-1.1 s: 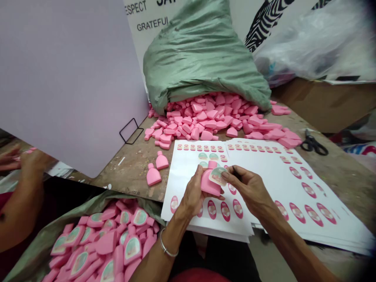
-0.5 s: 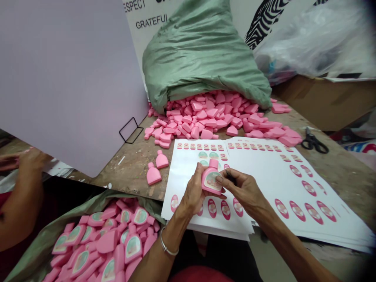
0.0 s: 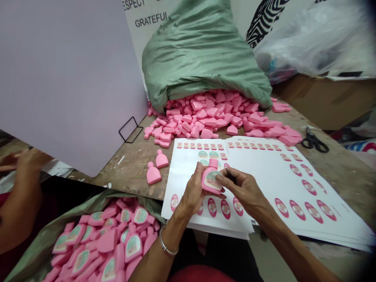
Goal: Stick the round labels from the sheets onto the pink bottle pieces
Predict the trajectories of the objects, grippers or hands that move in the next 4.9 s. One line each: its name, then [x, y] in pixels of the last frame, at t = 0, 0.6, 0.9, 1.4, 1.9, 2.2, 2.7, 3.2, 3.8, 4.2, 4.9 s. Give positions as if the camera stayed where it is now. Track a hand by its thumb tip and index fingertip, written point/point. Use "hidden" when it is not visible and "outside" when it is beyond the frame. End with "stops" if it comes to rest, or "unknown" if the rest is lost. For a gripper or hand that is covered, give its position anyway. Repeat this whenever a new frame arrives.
small black hand tool: [230, 177] [230, 179] [226, 181] [243, 170] [218, 169] [216, 156] [165, 136] [180, 156] [219, 163] [217, 172] [218, 175]
pink bottle piece: [211, 179] [210, 177] [210, 176] [208, 180] [208, 190] [173, 157] [147, 158] [142, 160] stops
pink bottle piece: hidden hidden hidden hidden hidden [158, 143] [158, 143] [165, 161] [199, 169] [197, 173] [194, 171]
pink bottle piece: [162, 160] [162, 160] [162, 160] [162, 160] [162, 160] [156, 154] [130, 150] stops
round green label: [214, 180] [212, 178] [212, 177] [210, 181] [208, 191] hidden hidden hidden hidden hidden hidden
left hand: [199, 163]/[218, 169] [221, 182]/[217, 171] [220, 181]/[217, 170] [209, 177]/[216, 173] [218, 200]/[216, 183] [175, 161]/[175, 157] [148, 159]/[144, 150] [167, 152]/[174, 151] [202, 163]/[200, 164] [200, 166]/[200, 168] [197, 164]/[199, 167]
right hand: [216, 176]/[221, 181] [217, 177]/[219, 181] [221, 180]/[221, 176] [232, 167]/[230, 160] [202, 173]/[207, 156] [205, 158]/[207, 154] [162, 139]/[165, 136] [174, 151]/[181, 162] [217, 162]/[218, 165] [215, 170]/[216, 173] [212, 175]/[216, 176]

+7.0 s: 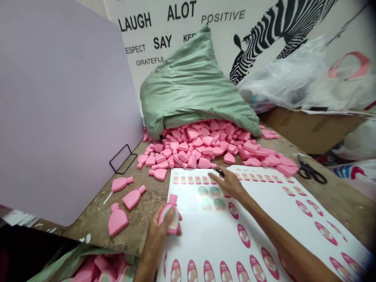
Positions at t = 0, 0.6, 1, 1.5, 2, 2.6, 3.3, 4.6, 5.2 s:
small black hand tool: [219, 172] [228, 197] [234, 198] [234, 202] [231, 205] [228, 205] [241, 210] [227, 203] [164, 171]
pink bottle piece: [170, 216] [150, 200] stops
pink bottle piece: [206, 164] [208, 212] [215, 209] [216, 209] [215, 211] [214, 211] [213, 210] [214, 222] [144, 218]
round green label: [169, 216] [149, 199] stops
round green label: hidden hidden hidden hidden hidden hidden [222, 210] [215, 223] [145, 219]
left hand: [175, 209]/[178, 212] [216, 217]/[210, 202] [221, 201]/[219, 202] [220, 198]/[219, 201] [217, 201]/[217, 203] [216, 200]/[216, 203] [203, 199]/[218, 204] [224, 230]/[222, 215] [148, 221]/[146, 214]
right hand: [209, 176]/[211, 171] [227, 207]/[222, 201] [233, 197]/[232, 198] [230, 201]/[230, 203] [229, 204]/[230, 206] [226, 205]/[228, 204] [232, 208]/[227, 204] [214, 212]/[219, 187] [159, 180]/[164, 172]

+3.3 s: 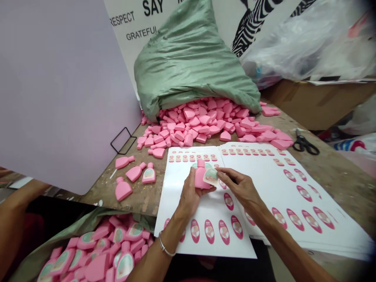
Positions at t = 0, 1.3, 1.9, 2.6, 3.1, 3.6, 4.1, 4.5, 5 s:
small black hand tool: [227, 175] [215, 170] [161, 149] [199, 179] [207, 174] [206, 175] [207, 175] [219, 169] [205, 179]
pink bottle piece: [202, 176] [202, 184] [144, 187] [132, 189] stops
pink bottle piece: [157, 153] [157, 153] [157, 154] [170, 183] [189, 181] stops
round green label: [210, 176] [201, 184] [145, 187] [132, 189] stops
round green label: hidden hidden hidden hidden hidden [198, 176] [198, 175] [204, 168] [189, 182]
left hand: [193, 167]/[208, 171] [208, 188]/[209, 179] [148, 189]/[147, 184] [170, 179]/[175, 178] [192, 174]/[193, 176] [191, 173]/[192, 176] [189, 174]/[192, 176] [184, 173]/[191, 175] [175, 172]/[193, 174]
right hand: [219, 174]/[216, 172] [202, 177]/[210, 158] [157, 157]/[162, 151] [193, 182]/[192, 179] [206, 173]/[207, 176] [203, 174]/[205, 176] [201, 175]/[205, 176] [207, 167]/[210, 169] [194, 178]/[193, 176]

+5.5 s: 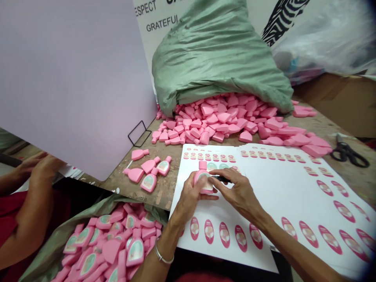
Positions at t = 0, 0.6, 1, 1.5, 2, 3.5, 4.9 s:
small black hand tool: [222, 179] [220, 152] [212, 137] [236, 163] [235, 165] [242, 172] [240, 171]
pink bottle piece: [203, 180] [179, 185] [164, 177] [172, 178] stops
pink bottle piece: hidden hidden [205, 139] [206, 177] [222, 169] [218, 169] [218, 169]
round green label: [205, 182] [179, 184] hidden hidden hidden hidden hidden
left hand: [205, 175]/[210, 174] [185, 180]/[187, 182] [167, 170]/[161, 161] [205, 165]/[210, 171] [225, 157]/[222, 165] [205, 157]/[224, 163] [217, 161]/[224, 165]
right hand: [211, 178]/[210, 174] [207, 154]/[212, 150] [200, 141]/[209, 141] [235, 162]/[232, 165] [236, 165]/[235, 167] [228, 168]/[224, 164] [226, 167]/[222, 166]

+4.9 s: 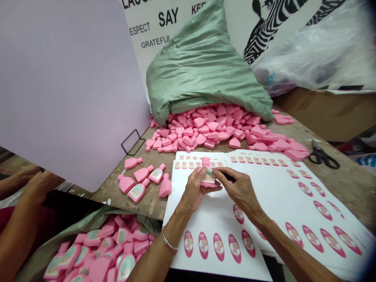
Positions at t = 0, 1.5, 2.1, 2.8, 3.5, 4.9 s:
small black hand tool: [227, 176] [225, 175] [224, 179] [223, 179] [219, 176] [237, 195]
pink bottle piece: [207, 175] [205, 181] [205, 179] [205, 179] [204, 194] [155, 183]
round green label: [209, 175] [212, 175] [206, 181] [206, 180] [205, 195] [155, 182]
left hand: [206, 167]/[213, 171] [197, 166]/[213, 174] [192, 166]/[210, 174] [206, 173]/[211, 174] [212, 202]/[211, 189] [200, 186]/[198, 186]
right hand: [215, 173]/[212, 172] [216, 170]/[217, 178] [210, 177]/[214, 183] [210, 177]/[213, 182] [206, 178]/[210, 164] [229, 196]/[227, 184]

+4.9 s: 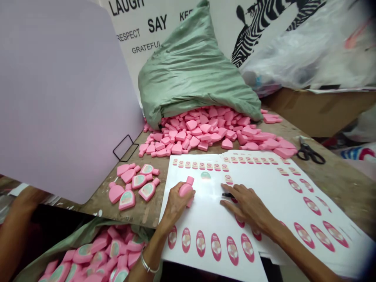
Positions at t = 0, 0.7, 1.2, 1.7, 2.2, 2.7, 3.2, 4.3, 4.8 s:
small black hand tool: [230, 197] [206, 169] [204, 175] [210, 170] [208, 171] [207, 171] [217, 167] [208, 175] [208, 175]
pink bottle piece: [187, 190] [192, 176] [191, 176] [191, 176] [191, 176] [191, 176] [188, 175] [192, 175] [191, 175]
round green label: [206, 175] [206, 175] [202, 174] [198, 172] [198, 171] [199, 170] [200, 164] [190, 170] [190, 171]
left hand: [193, 190]/[191, 190] [197, 170]/[195, 172] [196, 171]/[194, 173] [196, 170]/[193, 173] [196, 170]/[194, 173] [195, 169]/[194, 173] [185, 166]/[191, 170] [186, 166]/[197, 168] [186, 165]/[196, 168]
right hand: [223, 198]/[220, 185] [205, 168]/[205, 169] [201, 173]/[202, 175] [205, 169]/[206, 172] [205, 171]/[206, 172] [203, 172]/[205, 172] [207, 165]/[211, 167] [198, 172]/[197, 173] [197, 173]/[197, 174]

